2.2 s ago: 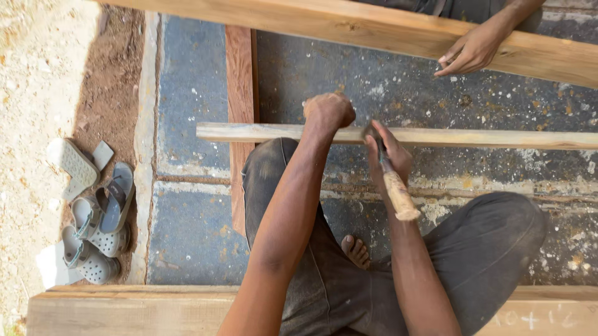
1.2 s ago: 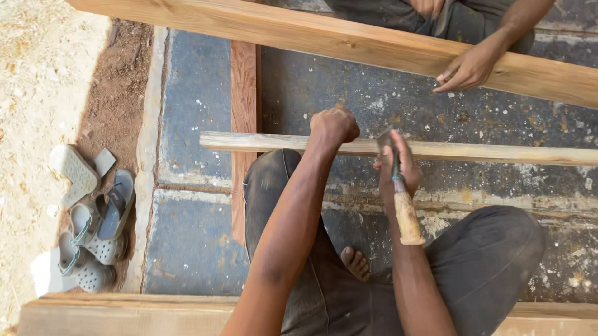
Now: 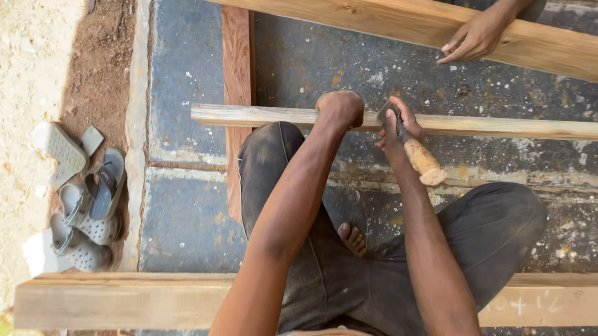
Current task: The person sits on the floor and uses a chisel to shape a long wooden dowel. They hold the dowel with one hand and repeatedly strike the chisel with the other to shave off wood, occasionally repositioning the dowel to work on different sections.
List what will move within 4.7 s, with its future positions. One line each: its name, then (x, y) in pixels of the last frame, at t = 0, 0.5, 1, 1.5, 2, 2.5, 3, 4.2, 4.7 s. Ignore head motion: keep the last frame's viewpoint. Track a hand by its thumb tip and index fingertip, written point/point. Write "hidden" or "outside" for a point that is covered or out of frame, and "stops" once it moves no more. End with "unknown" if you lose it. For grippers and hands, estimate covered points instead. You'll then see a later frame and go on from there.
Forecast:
wooden-handled chisel: (411, 146) (409, 151) (413, 163) (405, 150) (412, 145) (406, 162) (409, 173) (399, 173) (404, 165)
long pale wooden dowel: (411, 123) (407, 130) (409, 140) (402, 129) (401, 123) (396, 134) (405, 141) (410, 137) (411, 131)
left hand: (349, 131)/(349, 127) (352, 133)/(349, 125) (348, 134)/(348, 125) (352, 131)/(362, 124) (355, 127)/(372, 118) (352, 126)/(375, 117) (353, 135)/(354, 125) stops
right hand: (391, 121)/(396, 108) (393, 119)/(397, 108) (400, 117)/(403, 107) (391, 117)/(395, 106) (402, 118)/(405, 109) (394, 118)/(398, 107) (398, 121)/(401, 110) (392, 130)/(393, 119) (395, 132)/(397, 120)

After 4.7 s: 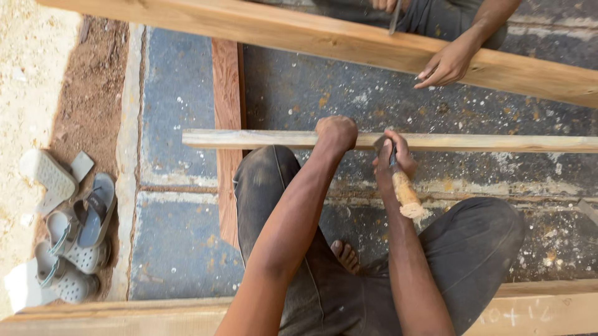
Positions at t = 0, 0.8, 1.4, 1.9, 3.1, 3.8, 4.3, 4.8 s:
wooden-handled chisel: (398, 175) (396, 182) (399, 198) (399, 182) (365, 178) (359, 167) (364, 168) (366, 175)
long pale wooden dowel: (404, 142) (403, 154) (403, 154) (403, 154) (418, 152) (410, 143) stops
left hand: (346, 145)/(347, 139) (344, 94)/(344, 91) (344, 289)/(328, 269) (353, 318)/(332, 279) (251, 167)/(216, 153) (248, 158)/(211, 153) stops
right hand: (389, 142)/(390, 132) (386, 149)/(391, 136) (381, 157)/(382, 144) (375, 145)/(381, 130) (337, 152)/(338, 135) (334, 148)/(335, 132) (345, 144)/(345, 128) (346, 148)/(347, 131)

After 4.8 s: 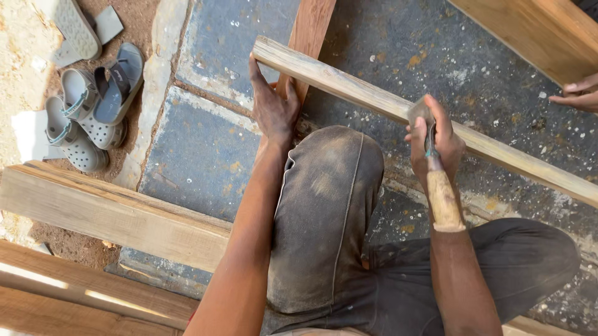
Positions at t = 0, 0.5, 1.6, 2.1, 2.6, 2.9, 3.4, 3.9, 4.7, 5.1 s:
wooden-handled chisel: (435, 165) (429, 163) (457, 152) (458, 159) (458, 167) (459, 172) (453, 196) (459, 180) (460, 171) (463, 183)
long pale wooden dowel: (460, 136) (454, 131) (435, 104) (379, 63) (413, 72) (457, 127) (463, 152) (459, 147) (468, 137) (464, 150)
left hand: (289, 84)/(247, 60) (287, 83)/(245, 60) (304, 77)/(270, 59) (299, 89)/(263, 65) (290, 88)/(248, 62) (285, 91)/(244, 71) (285, 89)/(243, 64) (286, 83)/(244, 62) (288, 84)/(248, 62) (288, 84)/(250, 62)
right hand: (428, 125)/(437, 104) (419, 119)/(428, 101) (414, 102)/(417, 85) unknown

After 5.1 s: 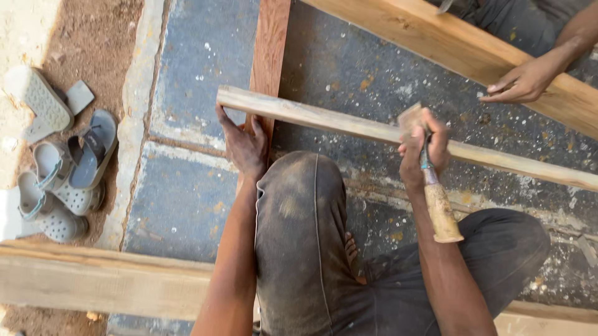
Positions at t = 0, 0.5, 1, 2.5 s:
wooden-handled chisel: (430, 175) (440, 174) (427, 173) (458, 173)
left hand: (254, 113)/(213, 99) (253, 111)/(212, 96) (251, 106)/(211, 92) (365, 135)/(371, 119)
right hand: (409, 120)/(414, 106) (415, 118)/(418, 104) (409, 120)/(414, 102) (451, 127)/(450, 108)

